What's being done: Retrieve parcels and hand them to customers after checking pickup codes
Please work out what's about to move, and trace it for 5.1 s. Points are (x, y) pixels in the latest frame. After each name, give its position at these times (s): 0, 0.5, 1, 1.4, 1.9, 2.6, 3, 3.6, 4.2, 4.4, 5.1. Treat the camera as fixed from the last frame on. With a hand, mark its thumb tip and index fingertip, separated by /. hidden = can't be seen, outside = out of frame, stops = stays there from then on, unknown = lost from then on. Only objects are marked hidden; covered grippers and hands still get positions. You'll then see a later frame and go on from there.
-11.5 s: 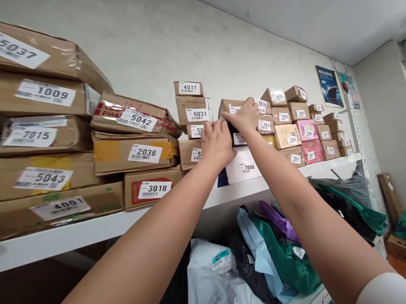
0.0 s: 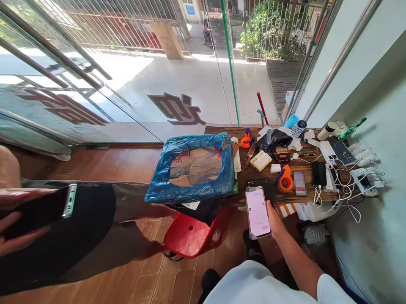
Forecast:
smartphone with lit screen: (258, 212) (256, 213) (254, 216) (255, 222) (240, 228) (231, 238) (227, 236) (222, 242) (220, 251) (219, 251) (223, 246)
right hand: (267, 200)/(256, 203) (265, 200)/(253, 202) (260, 208)/(254, 205) (260, 222)/(254, 209) (250, 219)/(241, 212) (238, 226)/(234, 219) (226, 249)/(231, 219) (224, 261)/(225, 224) (222, 252)/(224, 231) (221, 252)/(223, 232) (226, 252)/(226, 227)

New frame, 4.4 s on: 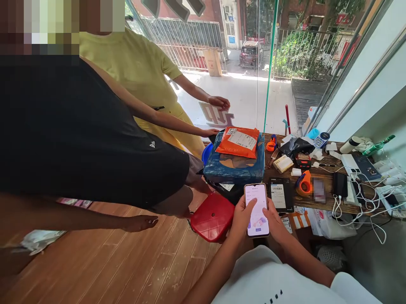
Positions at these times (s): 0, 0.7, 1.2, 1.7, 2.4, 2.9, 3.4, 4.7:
smartphone with lit screen: (256, 210) (258, 209) (253, 212) (246, 209) (228, 222) (223, 230) (221, 237) (211, 257)
left hand: (259, 198)/(255, 195) (258, 200)/(256, 195) (247, 219)/(250, 202) (239, 220)/(238, 198) (216, 232)/(228, 206) (212, 257)/(223, 214) (203, 264)/(220, 217) (183, 297)/(215, 229)
right hand: (260, 208)/(258, 201) (261, 212)/(259, 199) (260, 216)/(254, 201) (251, 213)/(247, 196) (224, 233)/(234, 206) (213, 260)/(229, 213) (214, 261)/(229, 217) (219, 271)/(222, 226)

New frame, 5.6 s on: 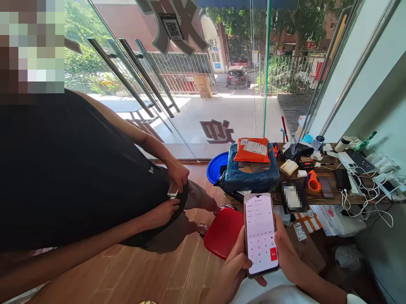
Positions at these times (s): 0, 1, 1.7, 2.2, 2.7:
smartphone with lit screen: (261, 234) (260, 228) (260, 225) (266, 221) (281, 219)
left hand: (249, 266)/(249, 219) (248, 259)/(252, 210) (250, 252)/(253, 208) (257, 214)/(262, 206) unknown
right hand: (277, 233)/(261, 213) (268, 244)/(259, 207) (265, 253)/(260, 206) (282, 215)/(264, 204) (296, 212)/(281, 203)

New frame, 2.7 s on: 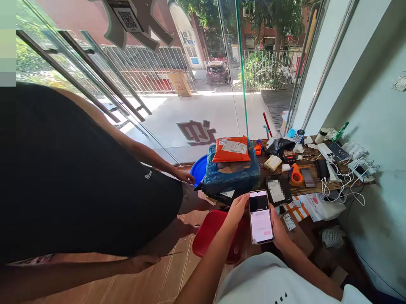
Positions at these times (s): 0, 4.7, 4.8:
smartphone with lit screen: (260, 216) (248, 208) (245, 212)
right hand: (273, 207)/(260, 201) (247, 235)/(251, 206) (240, 235)/(247, 208)

